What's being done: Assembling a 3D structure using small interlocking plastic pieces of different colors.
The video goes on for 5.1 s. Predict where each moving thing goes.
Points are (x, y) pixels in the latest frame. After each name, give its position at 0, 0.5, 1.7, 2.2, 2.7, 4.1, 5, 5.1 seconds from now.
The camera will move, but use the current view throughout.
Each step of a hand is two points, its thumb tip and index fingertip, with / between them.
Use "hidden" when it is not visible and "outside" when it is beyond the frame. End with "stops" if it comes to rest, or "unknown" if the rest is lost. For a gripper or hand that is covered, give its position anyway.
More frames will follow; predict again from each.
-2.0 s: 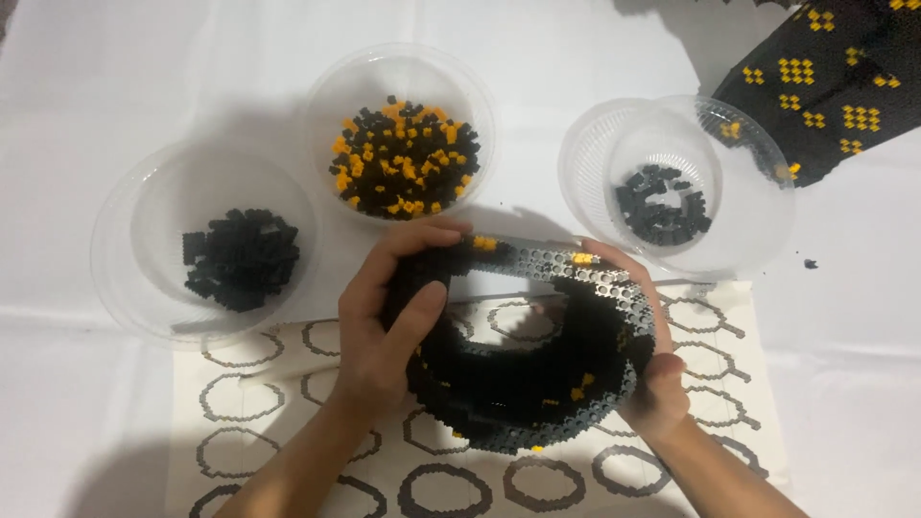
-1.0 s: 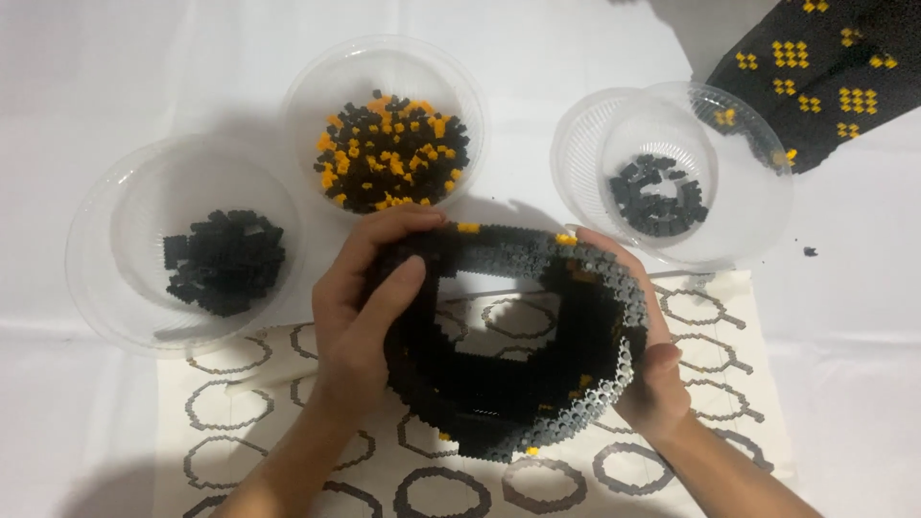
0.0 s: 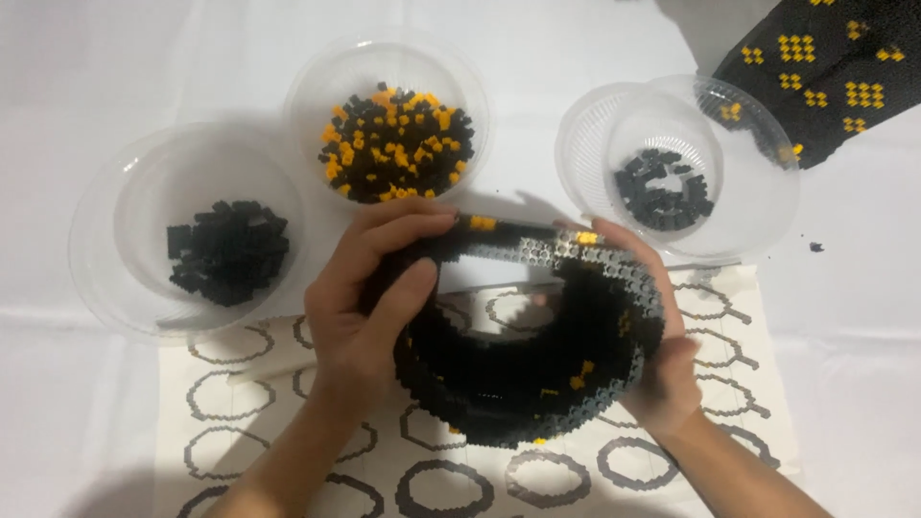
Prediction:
black and yellow ring-shaped brick structure: (524, 331) (468, 271) (520, 311) (516, 311) (526, 323) (549, 346) (533, 364) (533, 363)
left hand: (423, 263)/(439, 223) (321, 218)/(336, 173) (411, 258)/(424, 222) (411, 258)/(426, 223) (431, 273)/(444, 241) (431, 254)/(466, 224) (481, 283)/(497, 247) (480, 284)/(500, 245)
right hand: (693, 338)/(598, 226) (700, 295)/(592, 238) (686, 302)/(597, 260) (668, 305)/(592, 267) (712, 311)/(585, 275) (684, 279)/(587, 251) (648, 237)/(658, 195) (642, 241)/(640, 213)

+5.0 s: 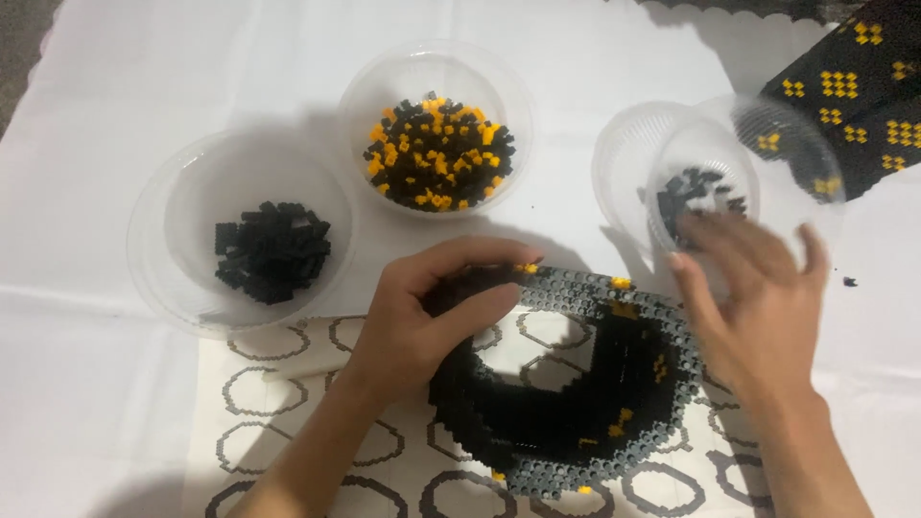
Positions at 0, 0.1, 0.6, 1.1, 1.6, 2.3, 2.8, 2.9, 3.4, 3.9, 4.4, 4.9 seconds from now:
black and yellow ring-shaped brick structure: (564, 380) (564, 379) (564, 374) (601, 384) (601, 384) (592, 384) (595, 380) (596, 380) (591, 382) (597, 383) (600, 375) (599, 369)
small black brick: hidden hidden (702, 234) (675, 356) (650, 329) (612, 290) hidden hidden hidden hidden hidden hidden
left hand: (514, 296)/(532, 262) (513, 297)/(535, 260) (513, 288)/(534, 258) (606, 388)/(604, 335) (625, 398)/(633, 383) (612, 290)/(619, 286) (617, 284)/(587, 302) (612, 285)/(592, 303) (575, 292)/(602, 300) (612, 302)/(610, 291) (618, 298)/(609, 295) (597, 289)/(593, 303)
right hand: (677, 260)/(688, 219) (670, 264)/(669, 236) (694, 253)/(707, 237) (680, 365)/(702, 354) (742, 382)/(689, 291) (707, 331)/(620, 284) (723, 336)/(614, 283) (722, 337)/(613, 283) (734, 347)/(610, 281) (739, 347)/(613, 283) (735, 345)/(610, 283) (732, 340)/(612, 283)

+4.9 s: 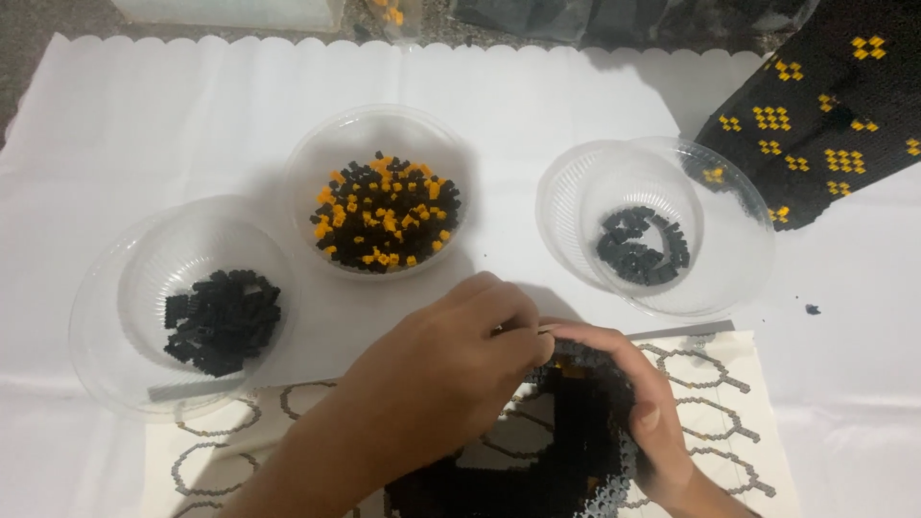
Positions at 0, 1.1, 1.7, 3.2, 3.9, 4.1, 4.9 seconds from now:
black and yellow ring-shaped brick structure: (514, 442) (512, 448) (519, 450) (523, 446) (522, 451) (521, 452) (522, 461)
small white plastic mallet: hidden (349, 438) (505, 392) (531, 348) (540, 353) (559, 374) (543, 368)
left hand: (527, 348)/(522, 364) (337, 464)/(315, 423) (474, 452)/(482, 401) (468, 412)/(516, 338) (487, 409)/(547, 340) (475, 420)/(530, 354) (476, 403)/(523, 352)
right hand: (649, 403)/(553, 335) (617, 416)/(560, 335) (606, 417)/(577, 328) (603, 417)/(574, 328) (607, 421)/(573, 335) stops

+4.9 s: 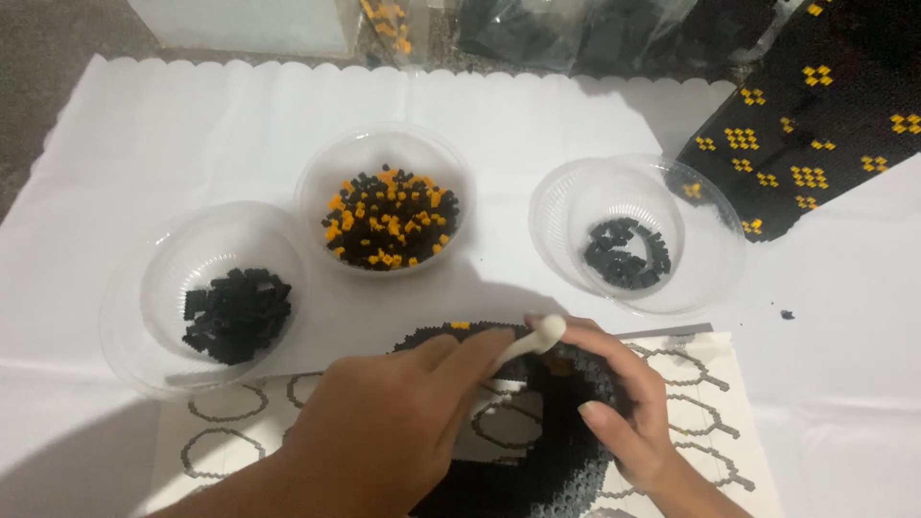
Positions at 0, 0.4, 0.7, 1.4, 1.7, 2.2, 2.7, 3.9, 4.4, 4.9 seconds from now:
black and yellow ring-shaped brick structure: (504, 426) (506, 430) (503, 444) (494, 423) (494, 417) (498, 419) (493, 420) (468, 351) (444, 353) (440, 352)
small white plastic mallet: (524, 347) (512, 344) (504, 336) (309, 391) (269, 454) (307, 439) (311, 439) (259, 484) stops
left hand: (465, 382)/(507, 336) (473, 379)/(510, 324) (465, 369)/(503, 329) (261, 442)/(287, 378) (243, 497)/(254, 456) (266, 449)/(285, 444) (303, 464)/(306, 430) (388, 340)/(370, 260) (361, 352)/(338, 272) (355, 349)/(335, 270)
right hand: (582, 400)/(553, 329) (586, 402)/(553, 329) (587, 403)/(552, 329) (585, 394)/(535, 323) (585, 391)/(531, 324) (588, 389)/(532, 322) (588, 389)/(533, 322) (627, 390)/(586, 289) (561, 393)/(553, 298) (561, 395)/(549, 299)

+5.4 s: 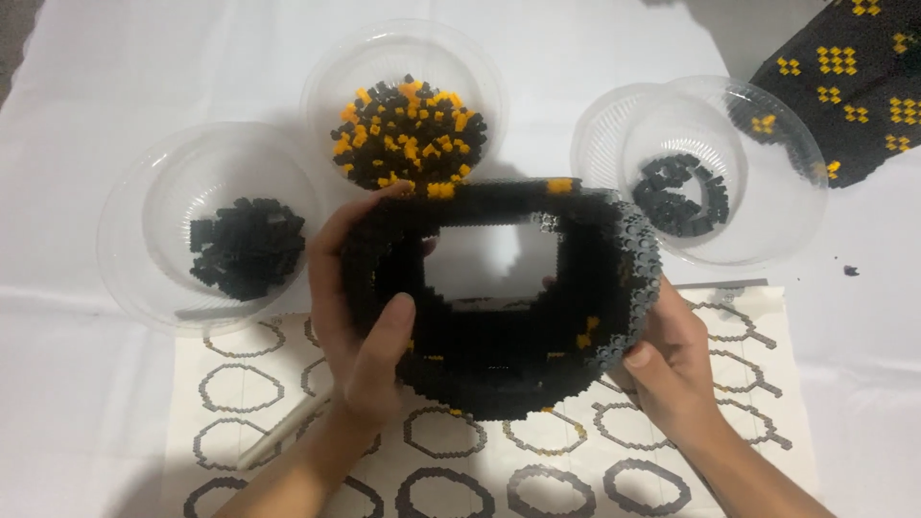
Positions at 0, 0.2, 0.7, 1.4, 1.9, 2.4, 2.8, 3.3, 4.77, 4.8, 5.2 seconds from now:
black and yellow ring-shaped brick structure: (499, 298) (502, 301) (505, 298) (503, 299) (507, 297) (513, 299) (522, 303) (505, 366) (525, 373) (525, 373) (523, 365)
small black brick: hidden hidden hidden hidden hidden hidden hidden hidden (712, 173) (712, 169) (646, 198)
left hand: (402, 296)/(371, 203) (402, 299)/(371, 204) (405, 295)/(374, 201) (404, 295)/(372, 202) (407, 292)/(375, 199) (406, 299)/(376, 206) (417, 298)/(394, 207) (413, 342)/(402, 262) (654, 139)/(699, 151) (664, 139)/(705, 152) (545, 217)/(557, 231)
right hand: (631, 345)/(607, 262) (633, 345)/(600, 274) (634, 345)/(609, 265) (631, 340)/(605, 260) (636, 343)/(623, 258) (644, 347)/(629, 265) (659, 353)/(628, 256) (664, 360)/(595, 254) (652, 337)/(591, 259) stops

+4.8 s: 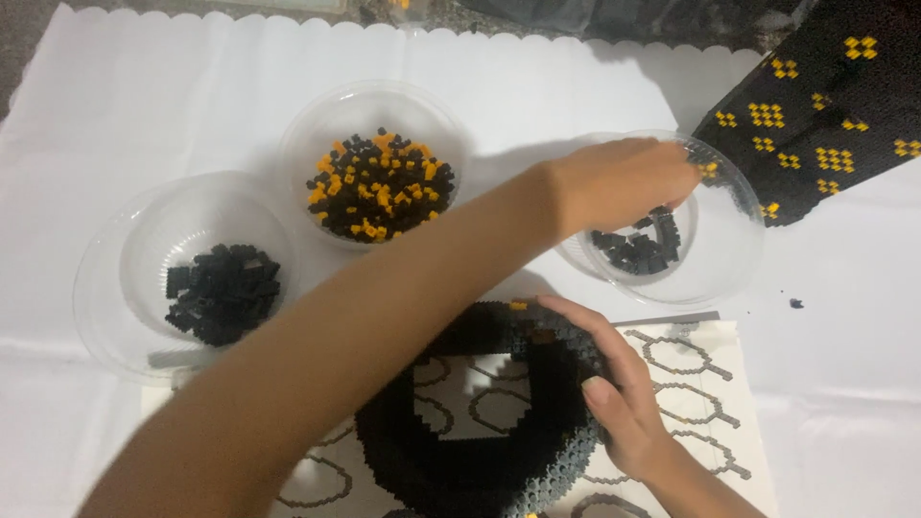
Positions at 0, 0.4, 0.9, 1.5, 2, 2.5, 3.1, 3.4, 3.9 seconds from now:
black and yellow ring-shaped brick structure: (482, 413) (480, 406) (476, 398) (480, 393) (480, 391) (478, 393) (475, 395) (476, 403) (479, 407)
small white plastic mallet: (243, 463) (243, 463) hidden hidden hidden hidden hidden hidden (303, 411)
small black brick: (659, 213) (596, 243) (485, 297) (500, 313) hidden hidden hidden hidden hidden
left hand: (616, 185)/(651, 199) (490, 272)/(504, 282) (474, 307)/(497, 304) (480, 324)/(500, 329) (437, 322)/(514, 303) (459, 316)/(501, 320) (468, 311)/(493, 317) (398, 313)/(407, 290) (297, 428)/(296, 424)

